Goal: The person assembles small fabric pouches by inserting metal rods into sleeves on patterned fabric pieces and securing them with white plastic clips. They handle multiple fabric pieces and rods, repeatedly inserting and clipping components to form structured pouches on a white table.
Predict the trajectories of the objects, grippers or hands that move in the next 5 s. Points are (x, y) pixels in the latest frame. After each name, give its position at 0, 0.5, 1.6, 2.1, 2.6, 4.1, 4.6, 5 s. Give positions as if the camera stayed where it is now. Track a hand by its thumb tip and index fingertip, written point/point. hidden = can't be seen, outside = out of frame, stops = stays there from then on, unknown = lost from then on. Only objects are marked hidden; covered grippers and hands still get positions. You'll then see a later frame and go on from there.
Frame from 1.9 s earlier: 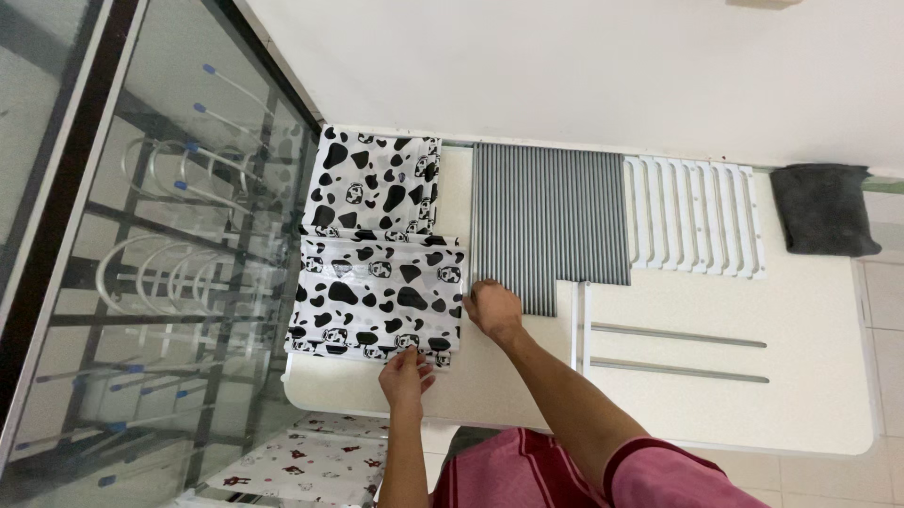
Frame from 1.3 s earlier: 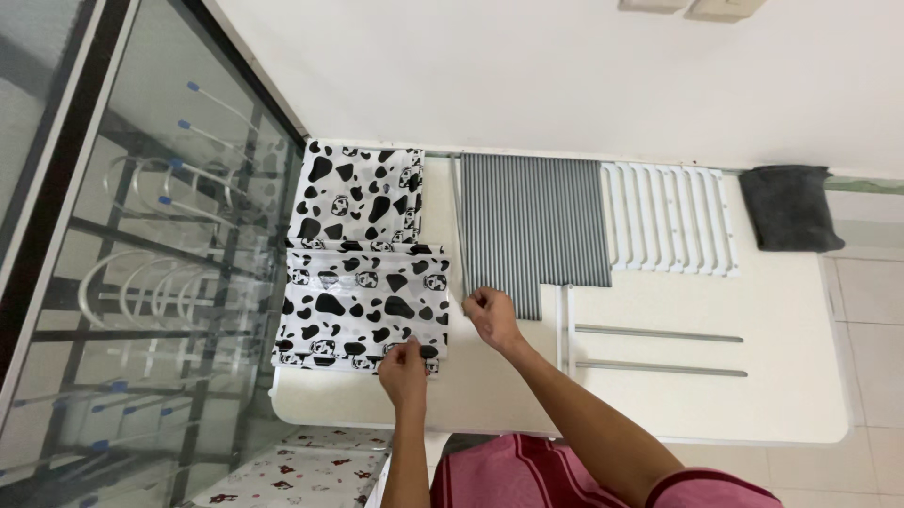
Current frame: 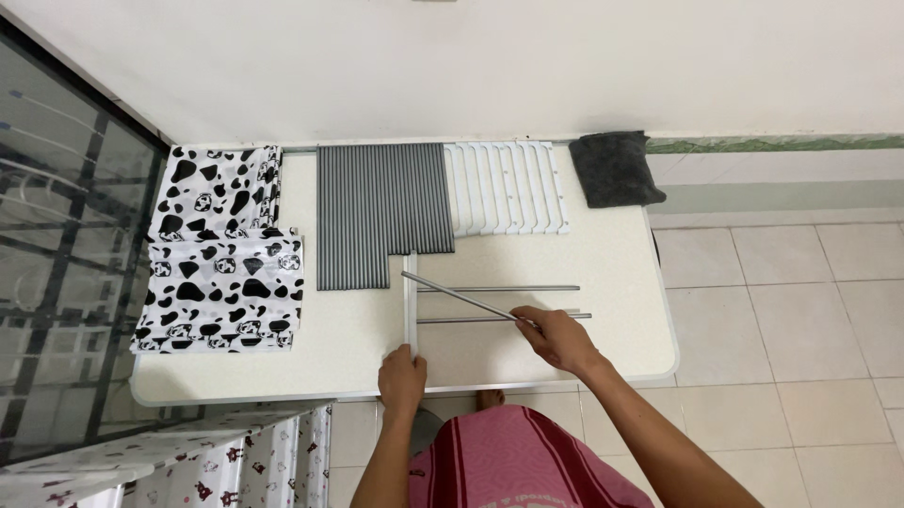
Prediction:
white plastic connector with metal rods: (469, 305) (473, 278) (459, 240) (447, 251) (450, 250) (483, 285) (452, 288) (316, 286)
gray metal rod: (487, 306) (466, 308) (505, 303) (494, 299) (490, 308) (541, 333) (508, 325) (360, 296)
left hand: (419, 356)/(410, 359) (408, 339)/(407, 332) (379, 307)/(384, 294) (376, 315)/(370, 297) (371, 307)/(365, 289) (393, 296)/(413, 291) (373, 307)/(390, 306) (272, 351)/(291, 344)
right hand: (519, 324)/(515, 316) (513, 323)/(505, 319) (521, 304)/(510, 296) (510, 306)/(496, 292) (504, 312)/(498, 303) (451, 265)/(458, 267) (406, 275)/(401, 263) (339, 147)/(335, 144)

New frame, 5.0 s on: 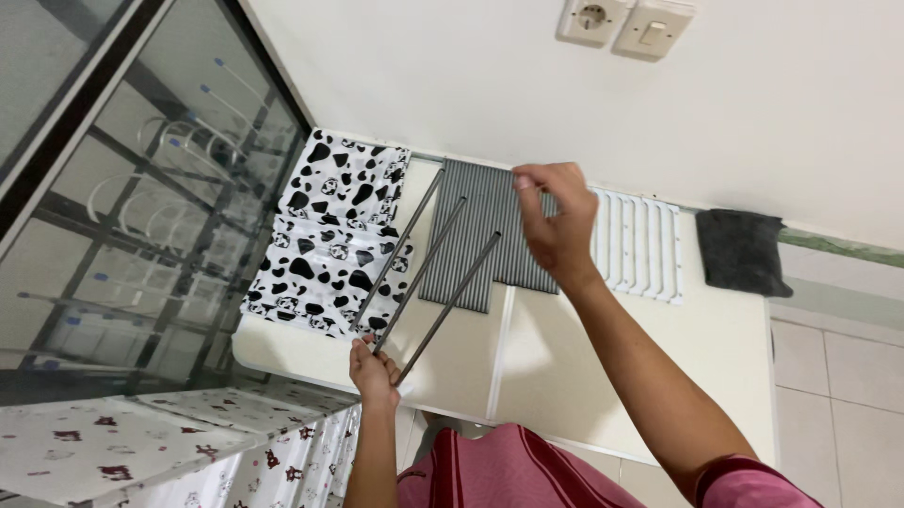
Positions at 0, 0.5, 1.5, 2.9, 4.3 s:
white plastic connector with metal rods: (410, 289) (367, 293) (417, 318) (550, 364) (533, 328)
gray metal rod: (448, 309) (405, 318) (439, 368) (569, 441) (566, 423)
gray metal rod: hidden (436, 229) (433, 226) (555, 258) (525, 212)
left hand: (355, 341)/(372, 338) (326, 332)/(347, 329) (369, 318)/(384, 315) (529, 363)/(548, 347) (486, 301)/(498, 316)
right hand: (522, 182)/(516, 177) (431, 275)/(435, 275) (434, 263)/(436, 264) (537, 308)/(539, 305) (492, 294)/(503, 293)

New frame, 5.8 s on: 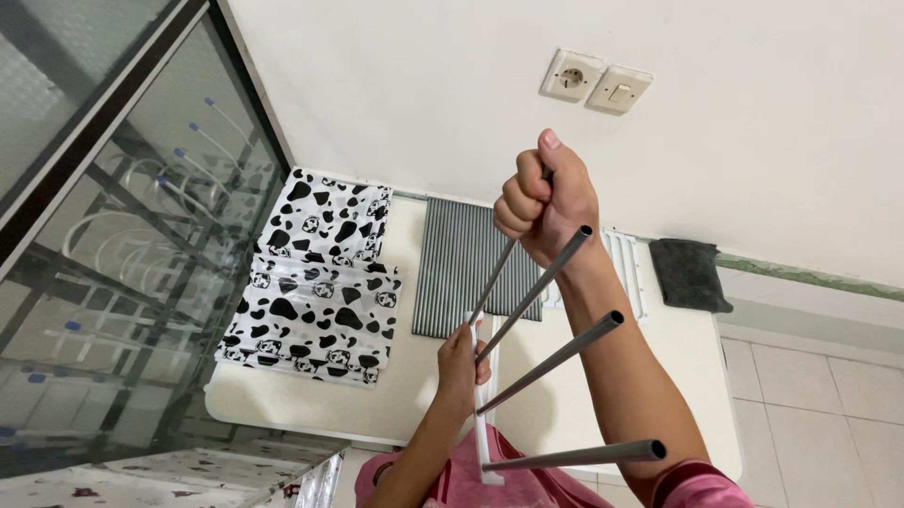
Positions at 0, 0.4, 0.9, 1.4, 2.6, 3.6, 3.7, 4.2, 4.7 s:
white plastic connector with metal rods: (525, 353) (503, 356) (509, 345) (503, 287) (530, 330) (562, 361) (561, 363) (567, 362) (569, 372)
gray metal rod: (565, 457) (522, 458) (545, 434) (576, 310) (592, 325) (634, 363) (633, 365) (637, 366) (635, 383)
gray metal rod: (504, 255) (511, 254) (517, 252) (463, 208) (467, 308) (501, 347) (498, 349) (504, 347) (510, 362)
left hand: (467, 327)/(483, 326) (465, 332)/(478, 338) (457, 329)/(472, 336) (426, 301)/(446, 301) (491, 355)/(487, 355) (536, 339)/(528, 328) (532, 340)/(528, 339) (541, 342)/(528, 331) (544, 359)/(528, 336)
right hand: (559, 130)/(559, 196) (562, 141)/(559, 201) (581, 147)/(556, 202) (617, 284)/(557, 270) (578, 375)/(578, 375) (591, 359)/(591, 349) (592, 359)/(587, 355) (597, 362)/(599, 346) (598, 373)/(603, 346)

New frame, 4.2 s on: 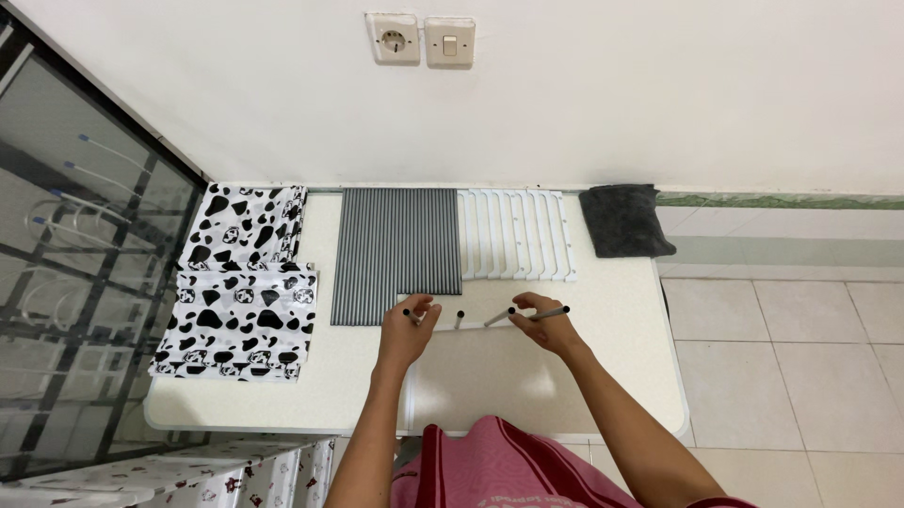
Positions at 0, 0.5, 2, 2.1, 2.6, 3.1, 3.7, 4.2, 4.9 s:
white plastic connector with metal rods: (477, 322) (479, 332) (425, 292) (414, 295) (408, 304) (402, 286) (406, 295) (402, 294) (400, 281)
gray metal rod: (545, 315) (544, 331) (464, 249) (448, 248) (423, 255) (410, 258) (413, 259) (409, 258) (398, 231)
gray metal rod: (412, 317) (419, 331) (373, 317) (369, 325) (377, 338) (381, 313) (376, 328) (373, 326) (358, 330)
cow-print fabric piece: (236, 323) (236, 323) (236, 323) (236, 323) (236, 323) (236, 323) (236, 323) (238, 307) (216, 304)
left hand: (438, 306)/(430, 298) (441, 322)/(428, 303) (371, 311)/(374, 308) (366, 316)/(370, 314) (368, 330)/(365, 324) (371, 316)/(369, 313) (323, 339)/(332, 342) (303, 344)/(308, 354) (263, 312)/(269, 318)
right hand: (512, 318)/(517, 302) (514, 328)/(521, 301) (465, 263)/(466, 258) (449, 258)/(451, 256) (432, 264)/(436, 258) (370, 328)/(377, 313) (380, 334)/(382, 338) (377, 331)/(377, 337) (362, 332)/(366, 332)

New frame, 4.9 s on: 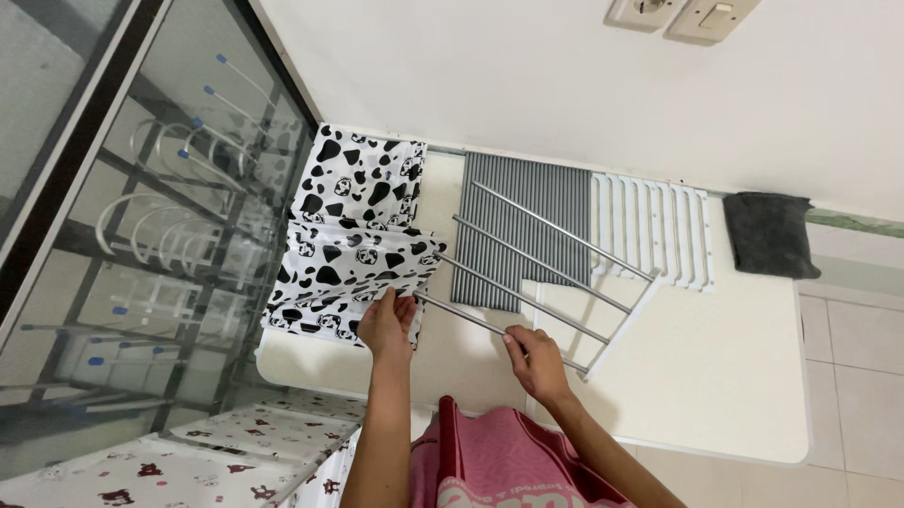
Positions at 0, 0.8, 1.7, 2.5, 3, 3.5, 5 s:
white plastic connector with metal rods: (554, 288) (555, 289) (556, 302) (555, 319) (552, 314) (540, 315) (523, 319)
gray metal rod: (562, 231) (561, 225) (552, 248) (557, 267) (556, 258) (535, 261) (514, 274)
gray metal rod: (499, 332) (504, 331) (514, 352) (519, 366) (511, 355) (508, 361) (509, 367)
cow-print fabric piece: (353, 278) (351, 280) (362, 285) (356, 285) (355, 284) (357, 279) (351, 303)
left hand: (390, 289)/(393, 295) (399, 299)/(397, 307) (432, 321)/(431, 336) (435, 268)/(433, 265) (417, 279)/(408, 276) (428, 257)/(426, 252) (420, 264)/(423, 257)
right hand: (506, 336)/(506, 334) (514, 336)/(513, 332) (516, 355)/(518, 354) (517, 367)/(519, 368) (513, 358)/(515, 358) (507, 364)/(509, 363) (471, 275)/(462, 265)

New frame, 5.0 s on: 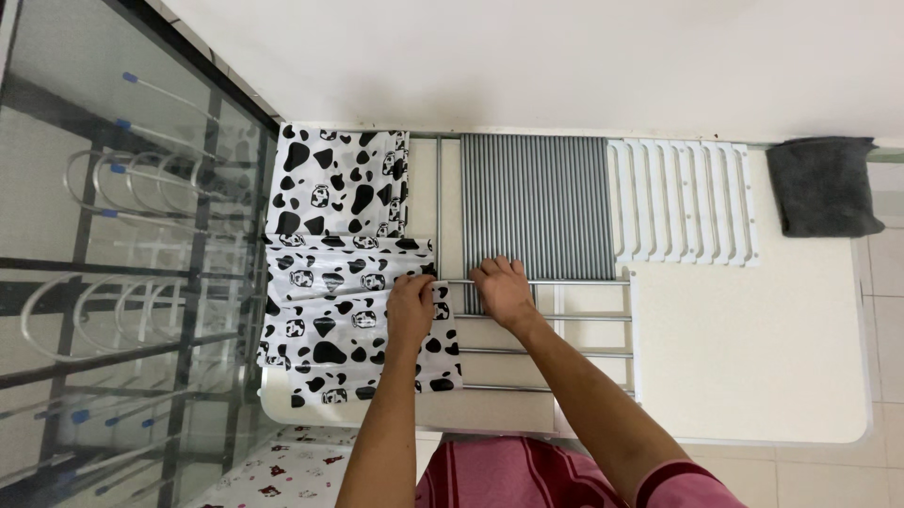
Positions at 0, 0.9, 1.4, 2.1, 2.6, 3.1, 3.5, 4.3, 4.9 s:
cow-print fabric piece: (359, 336) (352, 341) (353, 340) (354, 340) (353, 340) (354, 341) (355, 339) (371, 354) (375, 351)
left hand: (427, 285)/(430, 276) (417, 280)/(419, 276) (418, 281)/(420, 275) (417, 281)/(420, 276) (415, 280)/(417, 276) (416, 280)/(418, 276) (418, 282)/(421, 277) (456, 290)/(457, 287) (452, 292)/(456, 289)
right hand: (486, 289)/(475, 278) (478, 288)/(470, 277) (476, 288)/(470, 281) (480, 288)/(469, 280) (480, 291)/(471, 281) (479, 288)/(469, 279) (481, 294)/(468, 277) (472, 293)/(463, 287) (617, 303)/(642, 302)

